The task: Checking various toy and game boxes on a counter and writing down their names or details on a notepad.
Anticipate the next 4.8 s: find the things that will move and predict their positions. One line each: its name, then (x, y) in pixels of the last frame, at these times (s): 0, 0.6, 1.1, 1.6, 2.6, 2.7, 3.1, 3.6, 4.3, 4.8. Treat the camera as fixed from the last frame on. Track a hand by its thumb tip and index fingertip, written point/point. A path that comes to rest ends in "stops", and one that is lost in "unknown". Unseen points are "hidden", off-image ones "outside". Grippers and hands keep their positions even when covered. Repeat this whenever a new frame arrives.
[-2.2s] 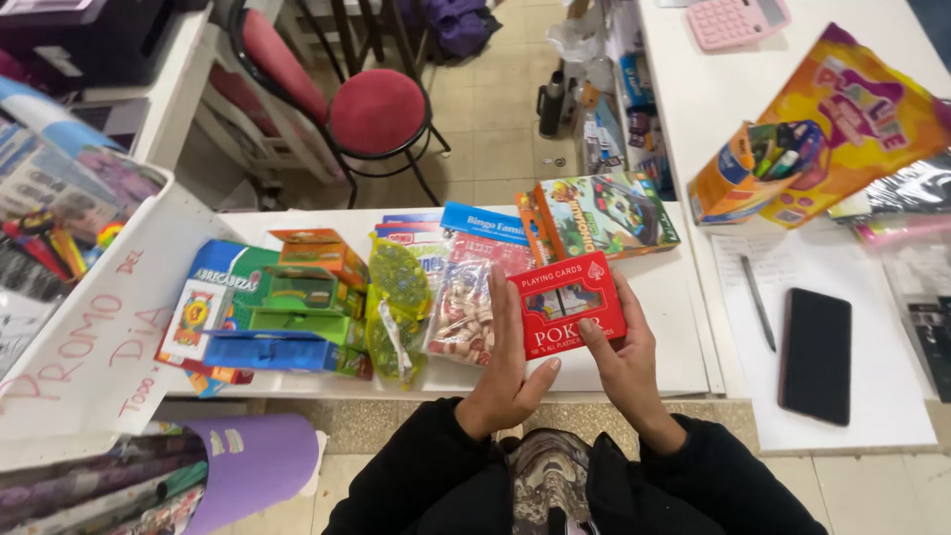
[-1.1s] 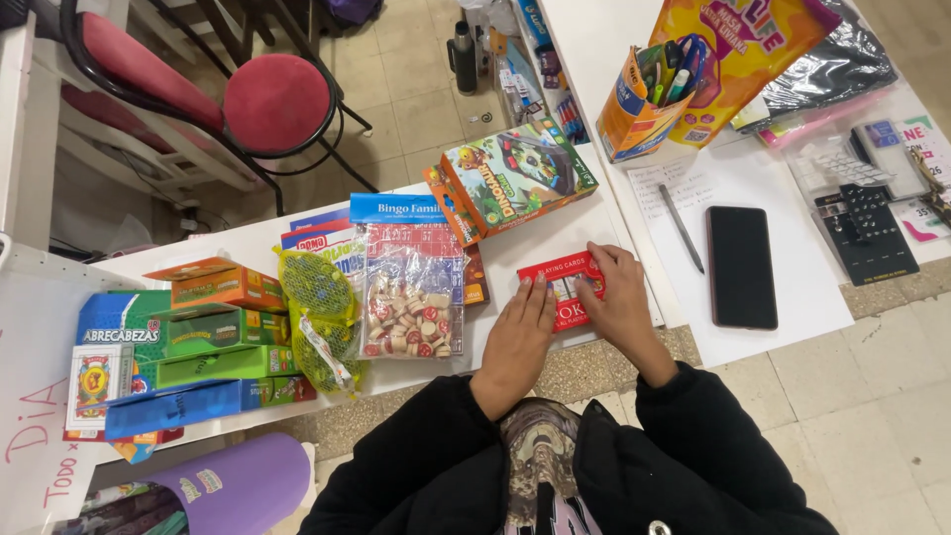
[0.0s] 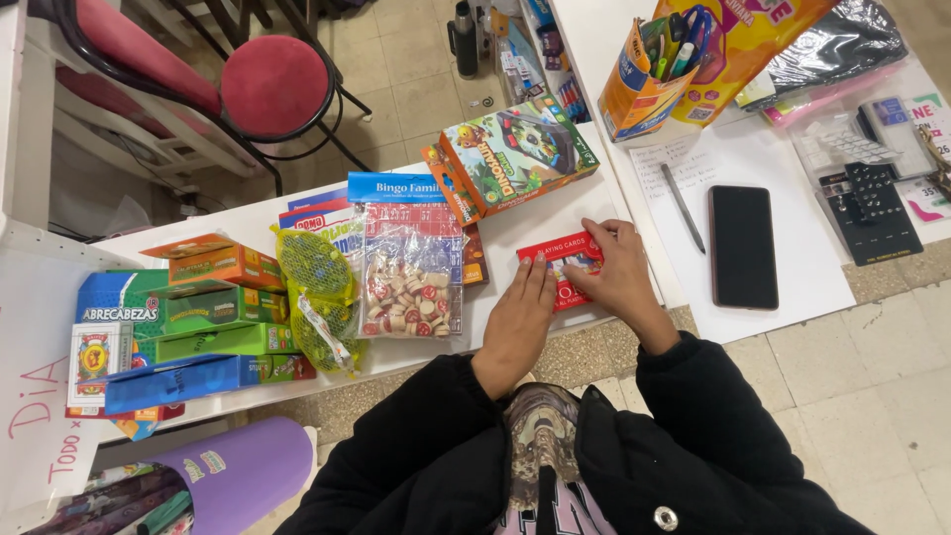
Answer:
red poker playing cards box: (563, 270) (562, 271) (563, 272) (565, 271) (565, 273) (566, 271) (572, 274) (584, 264) (601, 250) (606, 252)
gray pen: (682, 208) (682, 208) (682, 208) (682, 208) (682, 208) (682, 208) (682, 208) (682, 208) (692, 198) (743, 214)
right hand: (569, 268)/(585, 225) (565, 271)/(586, 220) (565, 276)/(587, 220) (564, 275)/(588, 220) (572, 273)/(588, 222) (571, 277)/(591, 220) (642, 268)/(628, 240) (648, 286)/(642, 250) (697, 233)/(711, 222) (690, 245)/(687, 246)

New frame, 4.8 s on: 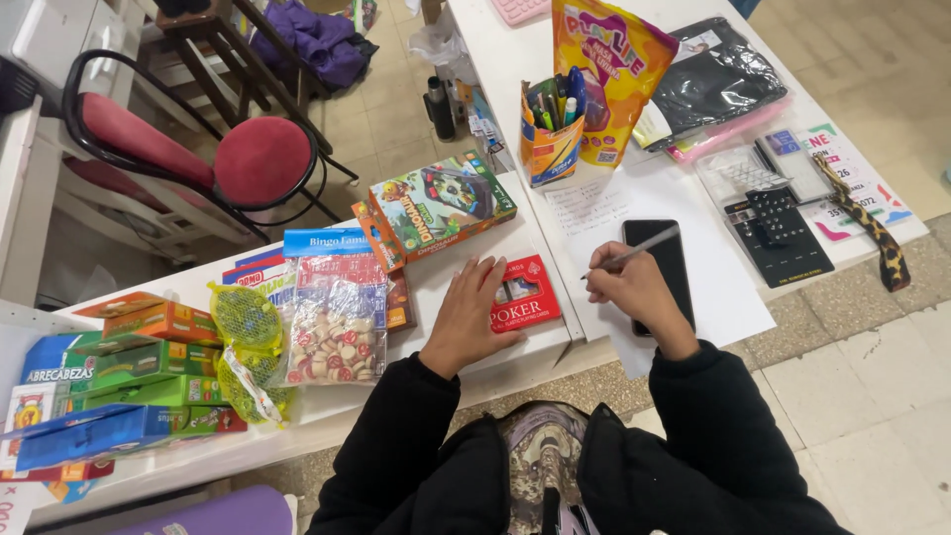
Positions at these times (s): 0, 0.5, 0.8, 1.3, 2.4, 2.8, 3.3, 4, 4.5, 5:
red poker playing cards box: (513, 294) (545, 266) (576, 268) (567, 268) (538, 264) (537, 264) (537, 247) (550, 239) (549, 251) (562, 249)
gray pen: (632, 251) (643, 275) (669, 264) (614, 302) (595, 294) (602, 290) (691, 272) (639, 296) (676, 296) (656, 313)
black smartphone: (658, 276) (657, 267) (668, 256) (689, 246) stops
left hand: (524, 341)/(504, 260) (552, 301)/(533, 221) (579, 302)/(578, 243) (553, 312)/(534, 229) (500, 260)/(514, 254) (513, 267)/(493, 236) (505, 255)/(485, 224) (514, 258)/(494, 224) (508, 265)/(493, 230) (513, 264)/(503, 229)
right hand: (587, 284)/(587, 284) (627, 272)/(653, 239) (645, 267)/(678, 230) (595, 281)/(609, 268) (580, 264)/(592, 261) (594, 256)/(595, 250) (684, 230)/(679, 213) (600, 259)/(611, 237) (634, 248)/(620, 233) (615, 268)/(627, 248)

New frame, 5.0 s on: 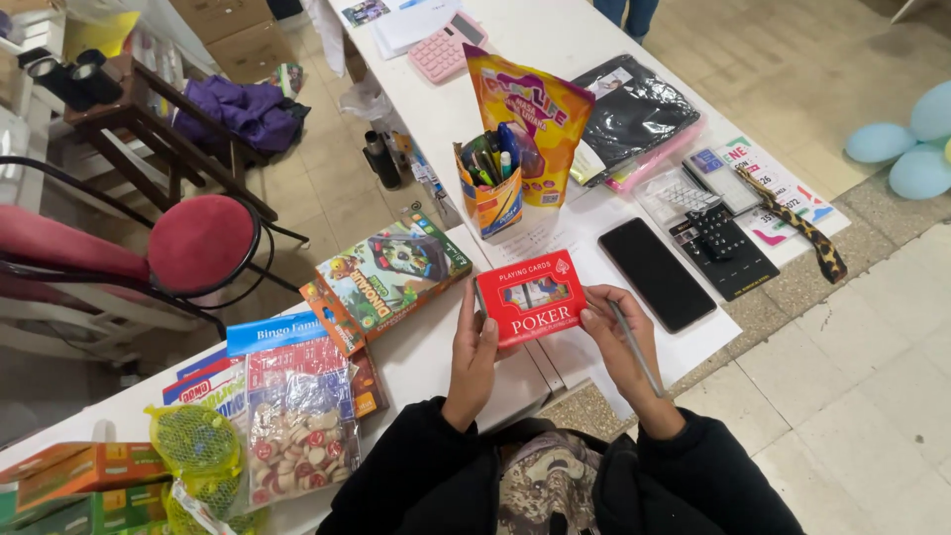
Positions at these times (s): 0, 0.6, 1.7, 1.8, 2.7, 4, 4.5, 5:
red poker playing cards box: (532, 299) (508, 310) (485, 319) stops
gray pen: (635, 346) (619, 347) (578, 291) (581, 290) (587, 290) stops
left hand: (485, 323)/(469, 287) (481, 334)/(449, 302) (463, 347)/(435, 320) stops
right hand: (587, 311)/(595, 288) (580, 309)/(569, 286) (541, 304)/(541, 303) (542, 303)/(543, 303) (547, 300)/(549, 298) (552, 295)/(554, 298) stops

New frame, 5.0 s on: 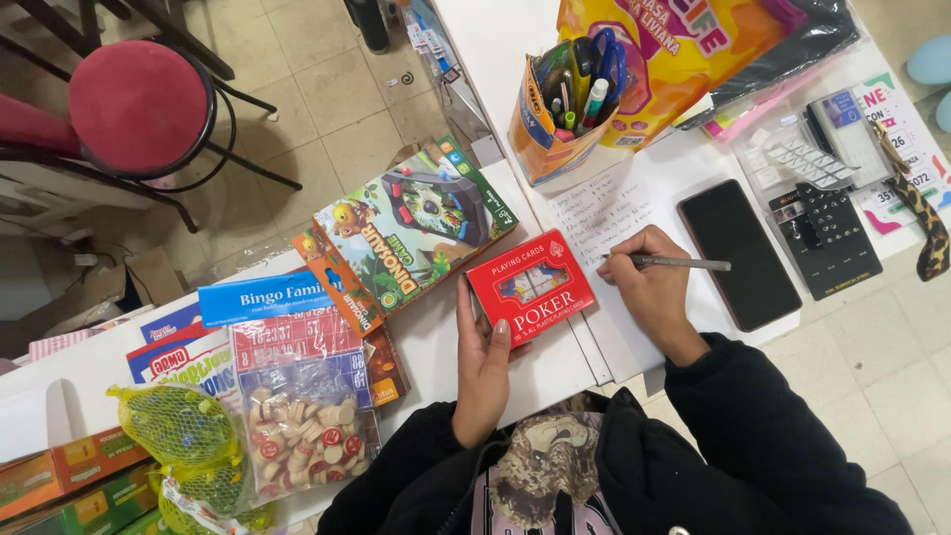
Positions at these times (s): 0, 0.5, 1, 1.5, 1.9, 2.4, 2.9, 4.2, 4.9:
red poker playing cards box: (529, 288) (529, 285) (542, 286) (556, 285) (550, 307) (523, 304) (542, 305) (539, 305) (535, 299)
gray pen: (667, 262) (667, 258) (699, 240) (645, 345) (594, 398) (781, 280) (698, 224) (683, 240) (685, 239)
left hand: (499, 321)/(458, 282) (500, 320)/(458, 279) (507, 321)/(467, 275) (510, 327)/(490, 275) (510, 354)/(522, 314) (490, 317)/(512, 311) (514, 322)/(523, 314) (512, 323)/(523, 315) (514, 330)/(465, 287)
right hand: (612, 259)/(612, 260) (615, 252)/(614, 254) (638, 243)/(637, 244) (605, 310)/(621, 269) (545, 387)/(548, 388) (717, 244)/(691, 211) (645, 234)/(647, 230) (627, 247)/(634, 249) (630, 242)/(636, 246)

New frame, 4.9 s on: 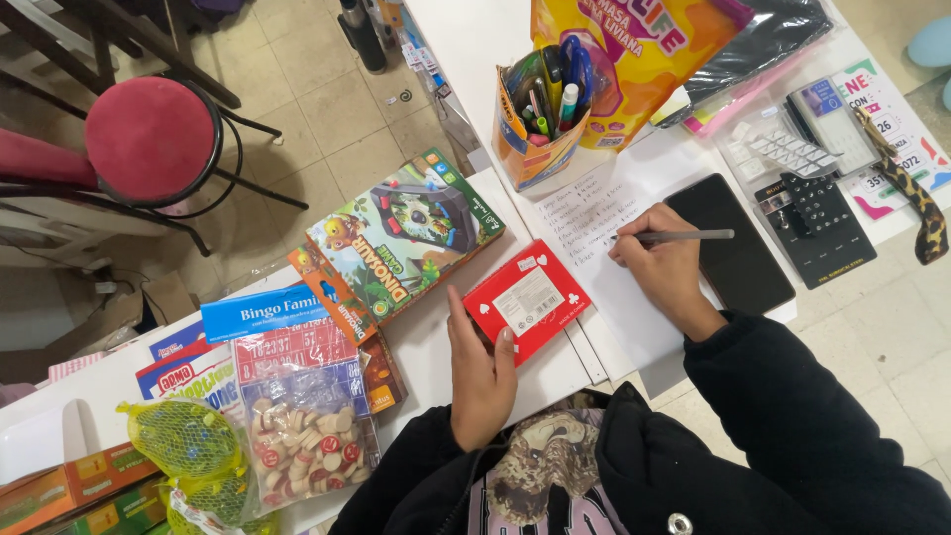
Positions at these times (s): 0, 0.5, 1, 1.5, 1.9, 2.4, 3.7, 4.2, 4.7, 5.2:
red poker playing cards box: (526, 302) (532, 296) (533, 298) (532, 296) (537, 300) (543, 298) (860, 241) (903, 166) (877, 177) (903, 196)
gray pen: (673, 235) (679, 233) (686, 233) (680, 235) (690, 229) (648, 306) outside outside (938, 194) (885, 281)
left hand: (506, 333)/(457, 294) (528, 336)/(520, 299) (553, 356)/(562, 321) (558, 363)/(566, 329) (548, 347)/(536, 301) (557, 346)/(517, 281) (866, 234)/(834, 222) (901, 254)/(916, 212) (873, 238)/(877, 211) (927, 338)/outside
right hand: (619, 241)/(625, 244) (625, 236)/(630, 238) (631, 236)/(634, 236) (624, 241)/(630, 246) (628, 229)/(632, 218) (606, 294)/(597, 260) (915, 238)/(918, 212) (944, 162)/outside (910, 177)/(922, 176) (853, 253)/(842, 230)

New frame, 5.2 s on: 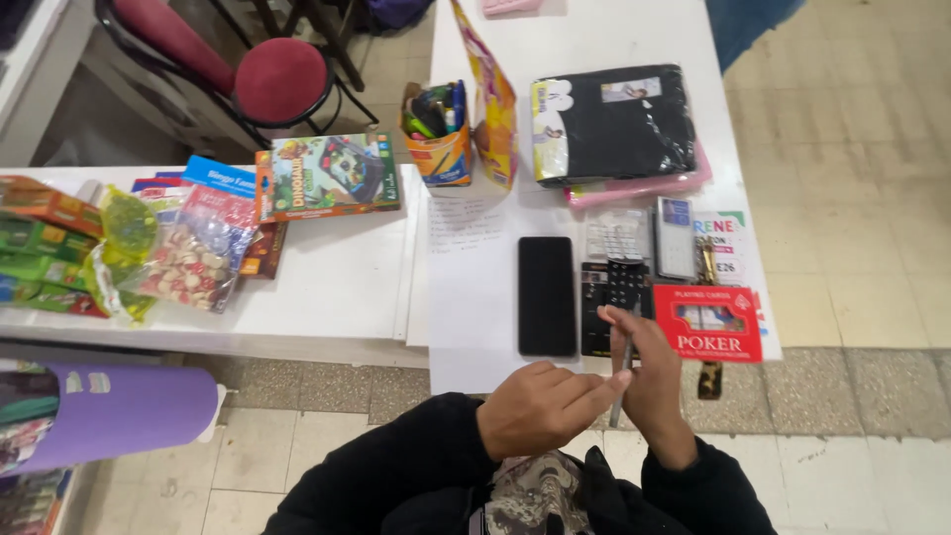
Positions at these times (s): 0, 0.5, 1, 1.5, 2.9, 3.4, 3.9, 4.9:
gray pen: (624, 364) (484, 341) (344, 275) (320, 246) (441, 363) (469, 345) (444, 300) (487, 265)
dinosaur game box: (330, 175) (330, 175) (323, 190) (325, 195) (392, 260) (380, 251) (401, 248) (364, 237)
left hand: (600, 398)/(625, 373) (436, 336)/(426, 290) (317, 288)/(324, 278) (285, 273)/(311, 259) (329, 219)/(355, 217) (323, 223)/(342, 218) (368, 280)/(376, 232) (367, 315)/(398, 291)
right hand: (615, 334)/(610, 310) (467, 316)/(460, 314) (336, 260)/(343, 247) (305, 219)/(316, 223) (444, 361)/(432, 324) (428, 341)/(442, 329) (430, 266)/(455, 270) (457, 262)/(457, 258)

